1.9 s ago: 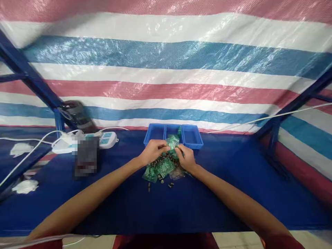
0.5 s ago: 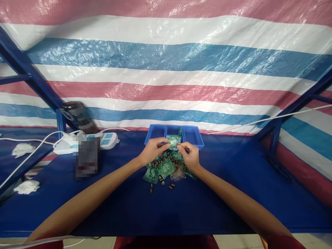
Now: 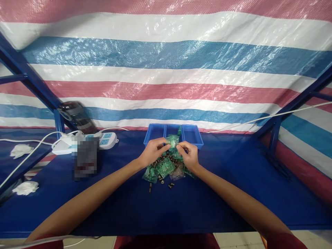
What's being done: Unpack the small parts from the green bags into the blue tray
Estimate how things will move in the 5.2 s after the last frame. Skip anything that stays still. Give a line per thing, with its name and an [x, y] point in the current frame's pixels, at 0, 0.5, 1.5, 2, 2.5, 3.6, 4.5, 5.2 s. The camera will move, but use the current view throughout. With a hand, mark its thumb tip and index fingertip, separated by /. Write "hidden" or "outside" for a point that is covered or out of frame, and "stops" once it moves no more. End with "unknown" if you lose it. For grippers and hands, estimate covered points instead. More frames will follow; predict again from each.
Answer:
left hand: [171, 146]/[168, 150] [171, 146]/[169, 148] [172, 147]/[172, 147] [171, 149]/[170, 149] [172, 151]/[167, 151] [171, 148]/[168, 149] [171, 149]/[165, 151] [171, 151]/[164, 155]
right hand: [178, 146]/[178, 151] [177, 146]/[175, 149] [175, 147]/[178, 153] [175, 147]/[177, 150] [175, 148]/[174, 152] [177, 147]/[175, 150] [176, 148]/[174, 153] [173, 152]/[176, 156]

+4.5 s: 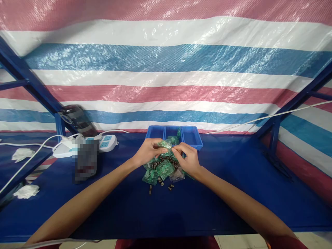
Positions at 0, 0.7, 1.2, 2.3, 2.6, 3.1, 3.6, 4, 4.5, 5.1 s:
small green plastic bag: [167, 145] [167, 147] [170, 147] [164, 147] [164, 147] [169, 142] [170, 143] [170, 144] [168, 147] [171, 150]
left hand: [170, 150]/[164, 152] [170, 152]/[163, 157] [172, 151]/[164, 157] [167, 152]/[165, 151] [168, 150]/[166, 151] [169, 149]/[164, 152] [167, 145]/[162, 150] [167, 144]/[166, 143] [169, 147]/[161, 152] [172, 154]/[164, 160]
right hand: [175, 149]/[173, 154] [172, 154]/[175, 158] [176, 153]/[181, 157] [170, 154]/[172, 157] [170, 152]/[171, 156] [173, 146]/[176, 151] [172, 147]/[174, 149] [172, 146]/[175, 151] [170, 151]/[180, 156] [174, 149]/[179, 155]

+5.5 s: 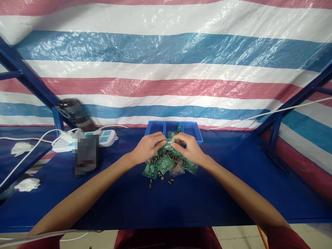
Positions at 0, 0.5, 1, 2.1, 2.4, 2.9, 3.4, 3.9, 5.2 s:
left hand: [167, 141]/[166, 146] [168, 141]/[166, 145] [167, 139]/[159, 149] [167, 141]/[167, 143] [168, 140]/[168, 136] [167, 142]/[165, 146] [168, 144]/[163, 151] [168, 143]/[166, 146] [167, 139]/[167, 134]
right hand: [172, 144]/[171, 145] [176, 139]/[176, 143] [172, 144]/[181, 149] [172, 142]/[171, 141] [174, 140]/[175, 143] [172, 143]/[177, 150] [172, 146]/[178, 151] [173, 146]/[177, 150] [168, 151]/[176, 156]

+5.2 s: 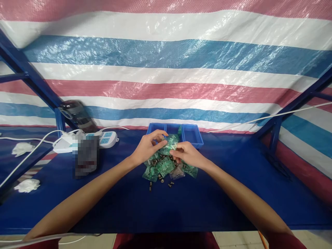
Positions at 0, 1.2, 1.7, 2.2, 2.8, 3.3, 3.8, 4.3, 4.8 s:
small green plastic bag: [171, 145] [171, 145] [169, 150] [169, 148] [170, 148] [175, 133] stops
left hand: [168, 141]/[168, 136] [170, 144]/[166, 149] [169, 146]/[165, 151] [169, 145]/[168, 143] [170, 146]/[168, 147] [166, 152]/[163, 154] [160, 199]/[167, 171] unknown
right hand: [168, 153]/[176, 158] [172, 150]/[180, 155] [171, 153]/[183, 157] [172, 150]/[182, 154] [171, 153]/[180, 157] [179, 139]/[178, 130] [177, 177]/[177, 177] [172, 187]/[174, 184] [178, 154]/[178, 154]

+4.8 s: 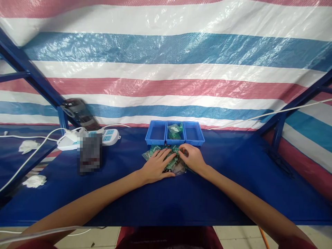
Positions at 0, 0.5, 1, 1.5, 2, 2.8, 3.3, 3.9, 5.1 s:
left hand: [175, 176]/[177, 154] [175, 177]/[176, 153] [168, 145]/[170, 144] [171, 148]/[173, 145] [171, 149]/[173, 145] [171, 149]/[173, 145] [171, 149]/[173, 144] [171, 148]/[172, 144] [172, 149]/[170, 148]
right hand: [179, 151]/[179, 151] [179, 152]/[176, 151] [177, 145]/[175, 144] [175, 146]/[174, 146] stops

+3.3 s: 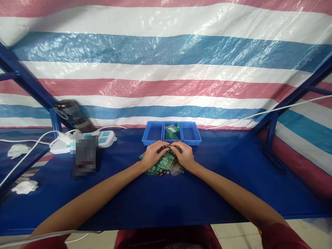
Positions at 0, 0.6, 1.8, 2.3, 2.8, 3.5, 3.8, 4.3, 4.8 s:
left hand: [168, 149]/[170, 145] [167, 148]/[169, 144] [169, 150]/[167, 148] [166, 149]/[166, 152] [166, 147]/[167, 146] stops
right hand: [173, 147]/[170, 147] [173, 147]/[170, 147] [173, 147]/[170, 147] [168, 154]/[166, 150] [171, 148]/[170, 147] stops

